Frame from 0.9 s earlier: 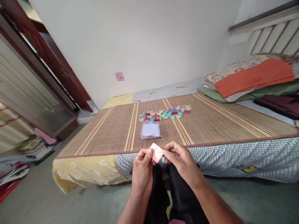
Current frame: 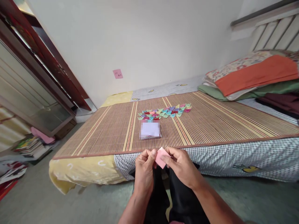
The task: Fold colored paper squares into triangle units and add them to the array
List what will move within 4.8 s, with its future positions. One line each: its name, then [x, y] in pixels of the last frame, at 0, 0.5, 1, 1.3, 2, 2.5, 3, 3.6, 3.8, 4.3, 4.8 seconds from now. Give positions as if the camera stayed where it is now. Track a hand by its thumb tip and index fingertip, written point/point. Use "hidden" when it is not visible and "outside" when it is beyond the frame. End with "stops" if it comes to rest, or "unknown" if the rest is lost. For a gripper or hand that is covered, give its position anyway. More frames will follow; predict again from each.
left hand: [155, 149]/[155, 162] [162, 153]/[160, 163] [157, 151]/[158, 159] [155, 149]/[155, 157] [154, 148]/[154, 156] [158, 148]/[154, 153] [160, 154]/[160, 153] [160, 160]/[160, 151] [159, 160]/[159, 151] [161, 162]/[160, 153] [157, 155]/[161, 158]
right hand: [160, 155]/[166, 164] [163, 151]/[167, 159] [163, 152]/[168, 161] [165, 150]/[167, 158] [166, 151]/[167, 159] [164, 150]/[166, 155] [165, 148]/[163, 149] [168, 156]/[165, 152] [167, 157]/[165, 153] [166, 157]/[164, 153] [165, 153]/[162, 155]

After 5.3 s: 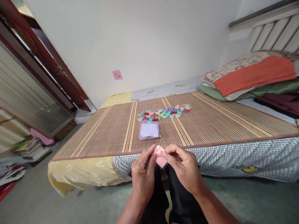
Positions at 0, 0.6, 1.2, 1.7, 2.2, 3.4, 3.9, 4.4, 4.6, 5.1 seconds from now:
pink folding paper: [161, 157] [163, 157] [163, 160] [164, 163] [159, 158] [159, 158] [162, 165] [163, 163] [164, 164] [161, 167]
left hand: [156, 156]/[156, 147] [159, 158]/[162, 151] [159, 156]/[161, 153] [161, 157]/[162, 156] [157, 153]/[157, 157] [153, 154]/[160, 155] [156, 157]/[162, 165] [165, 161]/[162, 168] [161, 158]/[162, 169] [161, 159]/[158, 167]
right hand: [163, 152]/[164, 157] [164, 153]/[163, 158] [164, 152]/[165, 156] [163, 153]/[163, 156] [159, 154]/[160, 159] [162, 154]/[165, 167] [161, 155]/[162, 162] [163, 152]/[165, 160] [164, 151]/[166, 158] [160, 154]/[163, 164]

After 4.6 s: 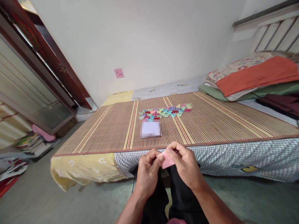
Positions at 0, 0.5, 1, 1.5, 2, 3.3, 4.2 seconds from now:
pink folding paper: [166, 160] [163, 162] [160, 160] [164, 166] [160, 148] [159, 154] [160, 152]
left hand: [164, 154]/[164, 164] [163, 155]/[159, 163] [159, 154]/[158, 160] [163, 156]/[160, 162] [159, 153]/[155, 156] [157, 157]/[158, 157] [156, 154]/[157, 155]
right hand: [166, 147]/[168, 155] [162, 150]/[165, 160] [163, 154]/[166, 164] [163, 156]/[169, 164] [162, 154]/[162, 153] [164, 157]/[158, 154] [163, 154]/[165, 160]

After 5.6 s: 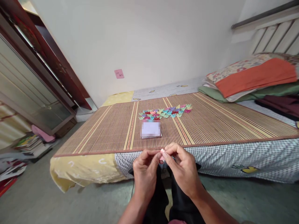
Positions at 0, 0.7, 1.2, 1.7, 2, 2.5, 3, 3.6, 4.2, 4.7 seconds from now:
left hand: [161, 153]/[161, 154] [159, 150]/[158, 154] [158, 150]/[157, 154] [157, 149]/[157, 154] [158, 151]/[158, 155] [160, 152]/[155, 153] [160, 152]/[156, 154] [159, 151]/[155, 154] [161, 152]/[156, 151] [164, 154]/[162, 161]
right hand: [163, 151]/[166, 158] [172, 143]/[167, 149] [167, 151]/[169, 161] [166, 153]/[169, 163] [166, 153]/[169, 163] [169, 152]/[175, 164] [167, 153]/[171, 164] [166, 156]/[169, 167] [165, 156]/[170, 167] [164, 155]/[166, 162]

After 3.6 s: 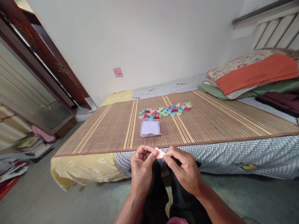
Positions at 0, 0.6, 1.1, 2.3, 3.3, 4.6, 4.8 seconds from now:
left hand: [157, 149]/[154, 153] [160, 151]/[155, 150] [163, 153]/[161, 160] [169, 157]/[166, 162] [162, 152]/[161, 158] [164, 154]/[165, 155] [163, 153]/[165, 154]
right hand: [165, 155]/[168, 166] [164, 154]/[170, 166] [163, 154]/[166, 161] [165, 149]/[166, 156] [162, 155]/[171, 166] [168, 155]/[162, 150] [168, 155]/[161, 149]

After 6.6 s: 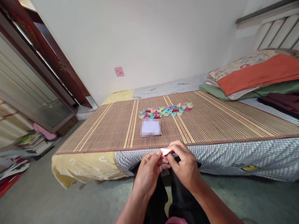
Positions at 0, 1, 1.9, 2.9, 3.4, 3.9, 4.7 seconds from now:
pink folding paper: [165, 152] [162, 154] [157, 152] [162, 154] [158, 154] stops
left hand: [164, 151]/[168, 153] [165, 153]/[172, 155] [159, 148]/[160, 144] [161, 150]/[162, 153] [158, 149]/[158, 155] stops
right hand: [169, 150]/[166, 154] [165, 154]/[159, 151] [164, 151]/[161, 147] [166, 150]/[166, 158] [164, 151]/[164, 159] [160, 156]/[161, 163] [159, 156]/[162, 163]

